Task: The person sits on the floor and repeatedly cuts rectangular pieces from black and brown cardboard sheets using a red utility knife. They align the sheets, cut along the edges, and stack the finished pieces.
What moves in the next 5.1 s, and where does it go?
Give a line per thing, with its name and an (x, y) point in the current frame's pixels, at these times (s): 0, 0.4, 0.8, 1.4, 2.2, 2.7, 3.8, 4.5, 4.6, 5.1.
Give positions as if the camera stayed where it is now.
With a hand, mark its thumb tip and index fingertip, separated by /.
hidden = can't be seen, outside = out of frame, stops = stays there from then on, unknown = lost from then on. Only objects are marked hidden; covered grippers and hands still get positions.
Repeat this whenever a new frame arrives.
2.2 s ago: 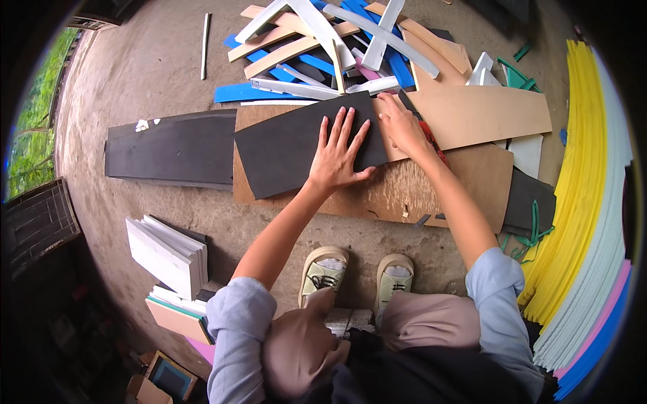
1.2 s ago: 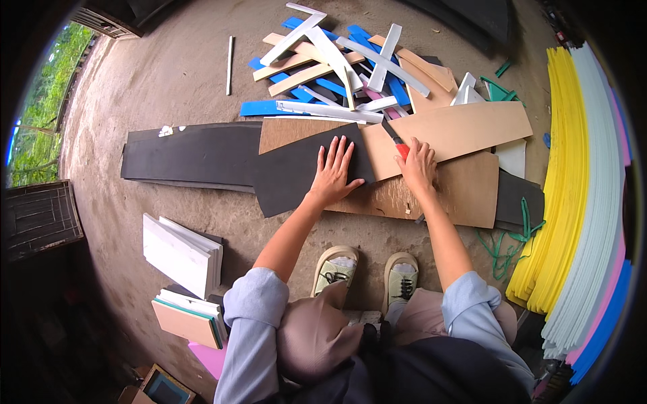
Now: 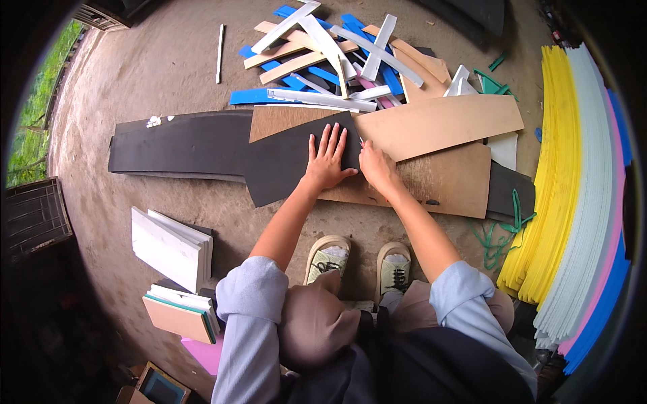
black rectangular template: (301, 159) (301, 158) (300, 158) (299, 158) (300, 158) (282, 87) (265, 90) stops
red utility knife: (365, 148) (375, 190) (383, 192) (367, 150) (386, 199) (374, 135) (386, 171) (382, 177) stops
long tan sheet: (430, 125) (430, 125) (430, 125) (430, 125) (430, 125) (430, 125) (405, 147) (407, 147) (406, 148) (398, 153)
right hand: (362, 151)/(368, 150) (374, 196)/(382, 194) (384, 197)/(390, 196) (358, 137)/(365, 138) (384, 200)/(387, 202) (371, 135)/(376, 137) (382, 175)/(390, 175) (380, 180)/(387, 184) (379, 177)/(386, 182) (379, 182)/(386, 188)

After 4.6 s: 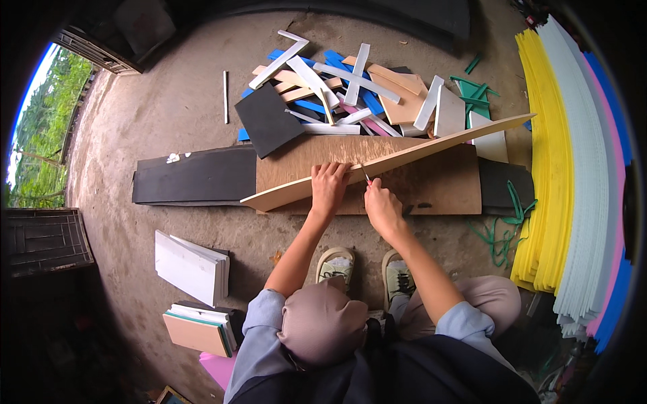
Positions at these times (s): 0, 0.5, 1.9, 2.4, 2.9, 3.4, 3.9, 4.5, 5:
black rectangular template: (268, 120) (268, 120) (268, 120) (268, 120) (268, 120) (268, 120) (268, 120) (263, 118) (232, 168)
red utility knife: (370, 184) (369, 187) (388, 199) (442, 159) (403, 169) (403, 173) stops
long tan sheet: (394, 161) (388, 167) (446, 167) stops
tan rectangular piece: hidden hidden (297, 175) (327, 159) (304, 121) (309, 137) (332, 118) (347, 152) (289, 177)
left hand: (349, 174)/(348, 165) (349, 178)/(349, 169) (291, 134)/(283, 121) (227, 141)/(236, 141) (265, 167)/(265, 153) (283, 182)/(278, 167) (280, 201)/(274, 192) (258, 140)/(254, 147) (230, 210)/(224, 203)
right hand: (368, 186)/(375, 190) (369, 191)/(376, 195) (379, 196)/(383, 192) (428, 165)/(434, 157) (407, 182)/(410, 165) (333, 158)/(327, 156) (368, 131)/(365, 125) (382, 160)/(381, 157) (313, 176)/(312, 171)

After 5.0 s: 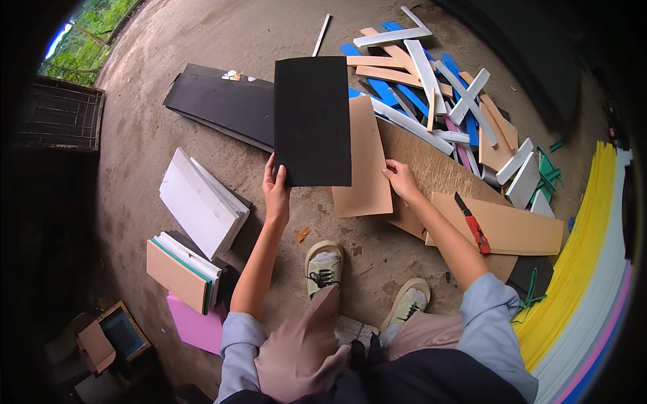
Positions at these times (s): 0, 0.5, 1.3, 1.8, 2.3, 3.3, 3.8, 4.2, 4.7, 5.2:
black rectangular template: (312, 121) (343, 160) (351, 158) (353, 160) (355, 161) (362, 168) (356, 159) (344, 150) (348, 159) (353, 163)
red utility knife: (473, 224) (473, 224) (473, 224) (473, 224) (473, 224) (463, 208) (398, 161) (383, 148) (393, 182) (400, 270)
tan rectangular piece: (364, 162) (376, 159) (381, 165) (380, 165) (380, 168) (383, 167) (383, 167) hidden hidden hidden
left hand: (281, 165)/(277, 153) (324, 199)/(306, 180) (333, 198)/(307, 169) (333, 202)/(306, 172) (334, 203)/(308, 172) (361, 193)/(350, 150) (364, 196)/(359, 134) (367, 197)/(360, 135) (367, 195)/(360, 134) (364, 191)/(356, 131)
right hand: (383, 170)/(383, 164) (382, 174)/(384, 165) (381, 175)/(382, 165) (380, 175)/(381, 166) (381, 175)/(381, 165) (457, 206)/(460, 200) (380, 128)/(386, 132) (371, 118)/(376, 119) (380, 156)/(385, 170) (389, 240)/(392, 239)

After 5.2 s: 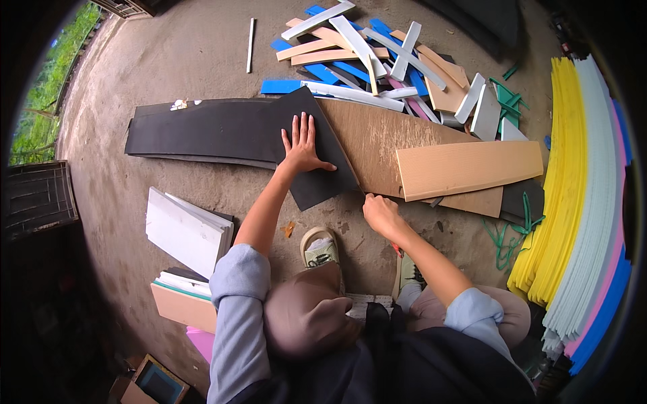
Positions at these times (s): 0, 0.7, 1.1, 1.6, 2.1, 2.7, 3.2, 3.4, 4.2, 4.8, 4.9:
black rectangular template: (308, 147) (308, 150) (308, 150) (308, 150) (306, 149) (308, 150) (310, 146) (306, 149) (287, 152) (289, 259) (289, 259)
red utility knife: (386, 232) (337, 122) (334, 122) (365, 183) (372, 169) (335, 121) (408, 254) (377, 182) (355, 153) (517, 163) (509, 165)
tan rectangular piece: hidden hidden hidden hidden hidden hidden hidden hidden (325, 143) (415, 105) (399, 107)
right hand: (369, 208)/(371, 207) (314, 96)/(322, 97) (316, 98)/(318, 100) (347, 157)/(350, 161) (352, 141)/(358, 147) (317, 103)/(323, 109) (384, 220)/(390, 221) (365, 160)/(373, 168) (345, 138)/(356, 134) (479, 119)/(490, 120) (483, 121)/(490, 124)

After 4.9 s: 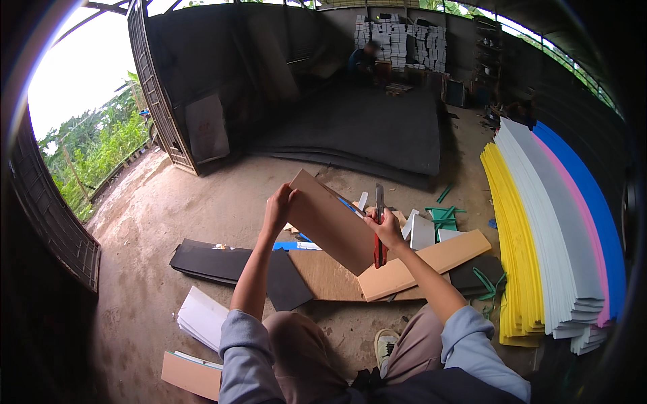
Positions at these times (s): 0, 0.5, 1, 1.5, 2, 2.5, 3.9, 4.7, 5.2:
red utility knife: (379, 226) (385, 254) (371, 256) (370, 263) (367, 265) (371, 270) (369, 277) (367, 261) (360, 245)
tan rectangular piece: (330, 222) (332, 263) (338, 264) (341, 265) (340, 265) (343, 268) (340, 269) stops
left hand: (301, 194)/(294, 181) (326, 242)/(325, 231) (337, 240)/(338, 232) (338, 243)/(343, 230) (340, 243)/(343, 234) (348, 243)/(345, 237) (349, 245)/(347, 238) (340, 243)/(344, 235) (345, 249)/(339, 245)
right hand: (369, 219)/(376, 219) (384, 234)/(391, 230) (361, 243)/(367, 241) (361, 249)/(368, 248) (358, 249)/(364, 249) (360, 254)/(364, 256) (359, 261)/(363, 264) (354, 257)/(363, 257) (349, 251)/(355, 248)

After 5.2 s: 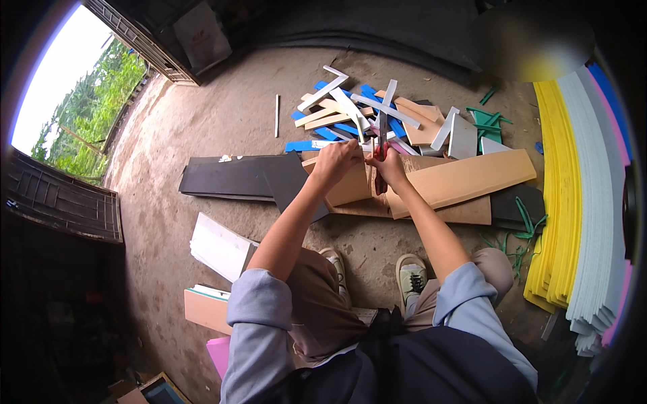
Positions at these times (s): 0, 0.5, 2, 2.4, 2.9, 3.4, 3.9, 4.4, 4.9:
red utility knife: (382, 151) (413, 147) (384, 209) (385, 225) (432, 168) (416, 155) (414, 146) (371, 179) (353, 174)
tan rectangular piece: (350, 183) (348, 182) (351, 184) (345, 188) (328, 163) (333, 172) (279, 183) (279, 183) (253, 194)
thin tan strip: (369, 154) (367, 151) (367, 151) (367, 151) (401, 150) (388, 140) (392, 113) (405, 133) hidden
left hand: (362, 159)/(354, 153) (356, 161)/(352, 147) (360, 169)/(363, 161) (358, 164)/(355, 157) (301, 150)/(298, 144) (293, 168)/(289, 159) (236, 175)/(236, 175) (254, 210)/(250, 210) (253, 225)/(243, 222)
right hand: (368, 159)/(376, 156) (404, 136)/(411, 137) (381, 213)/(385, 213) (384, 225)/(389, 227) (412, 154)/(418, 153) (397, 143)/(401, 138) (408, 137)/(411, 134) (369, 185)/(372, 174) (296, 189)/(300, 190)

